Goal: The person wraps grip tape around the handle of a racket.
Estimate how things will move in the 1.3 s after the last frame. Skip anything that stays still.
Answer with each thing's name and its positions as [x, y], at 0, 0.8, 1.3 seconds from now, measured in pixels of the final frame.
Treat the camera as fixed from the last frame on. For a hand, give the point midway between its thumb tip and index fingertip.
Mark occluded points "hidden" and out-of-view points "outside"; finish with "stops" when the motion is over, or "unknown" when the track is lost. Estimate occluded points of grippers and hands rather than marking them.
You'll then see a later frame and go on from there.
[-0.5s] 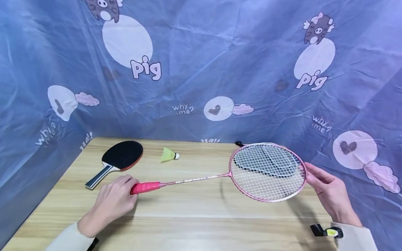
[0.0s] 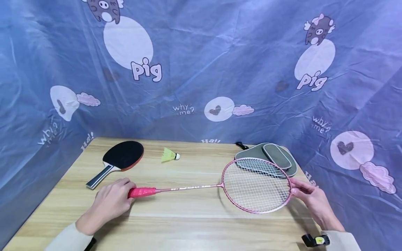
pink badminton racket: [222, 185] [216, 196] [216, 196]
right hand: [295, 186] [287, 200] [287, 201]

